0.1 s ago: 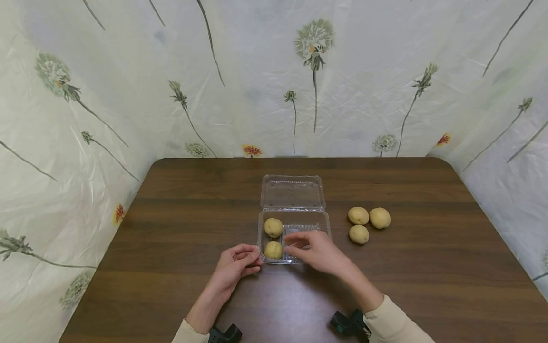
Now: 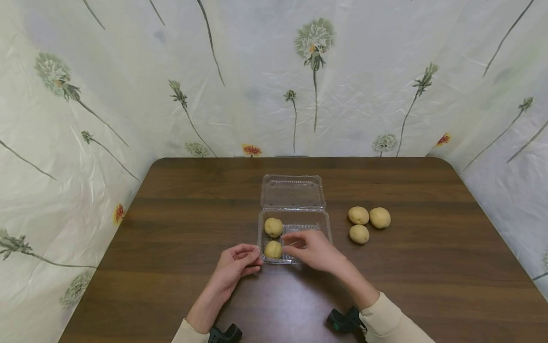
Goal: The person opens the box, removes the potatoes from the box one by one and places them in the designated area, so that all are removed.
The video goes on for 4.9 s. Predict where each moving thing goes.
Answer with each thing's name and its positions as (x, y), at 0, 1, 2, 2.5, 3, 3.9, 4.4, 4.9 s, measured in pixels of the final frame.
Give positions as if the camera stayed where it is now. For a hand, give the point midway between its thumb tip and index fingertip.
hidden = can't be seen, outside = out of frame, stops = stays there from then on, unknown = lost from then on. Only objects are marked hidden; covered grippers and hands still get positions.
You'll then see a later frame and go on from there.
small yellow potato: (273, 250) (273, 250) (273, 249) (274, 247) (279, 246) (287, 247) (292, 246) (299, 246)
right hand: (292, 241) (283, 244) (281, 246) (282, 241) (287, 241) (296, 241) (301, 242) (308, 241)

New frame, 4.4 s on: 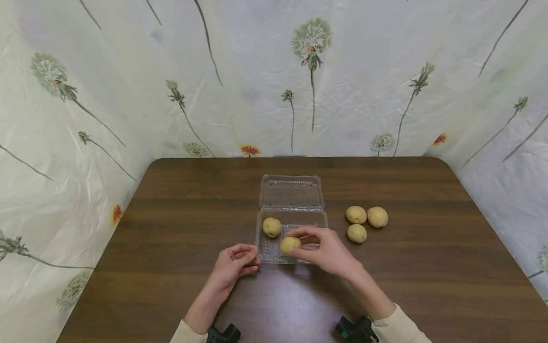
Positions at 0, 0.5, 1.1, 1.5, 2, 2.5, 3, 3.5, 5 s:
small yellow potato: (290, 246) (297, 245) (305, 245) (310, 246) (313, 249) (317, 251) (325, 252) (330, 252) (361, 256)
right hand: (299, 241) (306, 241) (314, 241) (319, 242) (323, 244) (327, 246) (334, 247) (339, 247) (370, 250)

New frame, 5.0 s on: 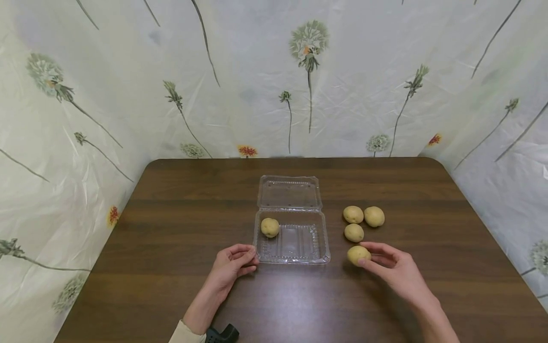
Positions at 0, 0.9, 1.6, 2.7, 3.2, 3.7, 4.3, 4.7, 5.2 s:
small yellow potato: (359, 255) (377, 241) (376, 238) (372, 234) stops
right hand: (367, 249) (385, 235) (385, 230) (384, 227) (386, 226) (389, 232) (381, 247) (367, 251) (356, 248)

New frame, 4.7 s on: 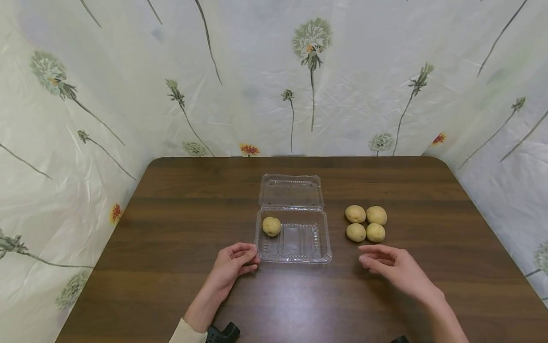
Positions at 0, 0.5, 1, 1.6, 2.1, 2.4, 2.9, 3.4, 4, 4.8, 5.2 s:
right hand: (369, 251) (359, 248) (350, 244) (335, 241) (321, 241) (316, 240) (309, 236) (303, 230) (295, 226) (288, 221) (285, 220)

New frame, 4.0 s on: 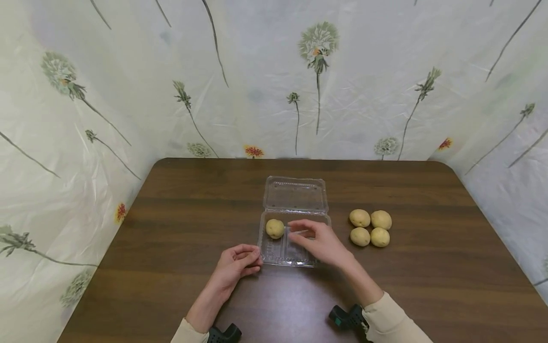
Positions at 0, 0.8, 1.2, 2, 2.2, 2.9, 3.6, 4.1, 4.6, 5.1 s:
yellow potato with dark spots: (275, 229) (275, 229) (274, 229) (273, 233) (274, 235) (276, 236) (283, 239) (286, 238) (294, 240) (300, 241)
right hand: (299, 228) (292, 223) (288, 222) (284, 228) (283, 230) (284, 231) (291, 233) (296, 232) (302, 234) (308, 235)

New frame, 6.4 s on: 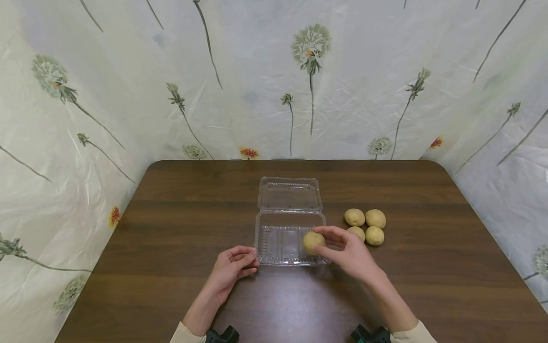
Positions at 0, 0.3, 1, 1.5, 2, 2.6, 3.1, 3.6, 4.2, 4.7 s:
yellow potato with dark spots: (313, 242) (317, 242) (328, 242) (337, 244) (343, 248) (348, 251) (355, 254) (364, 254) (366, 254) hidden
right hand: (322, 236) (326, 236) (337, 236) (346, 237) (352, 240) (357, 243) (364, 244) (372, 245) (374, 244) unknown

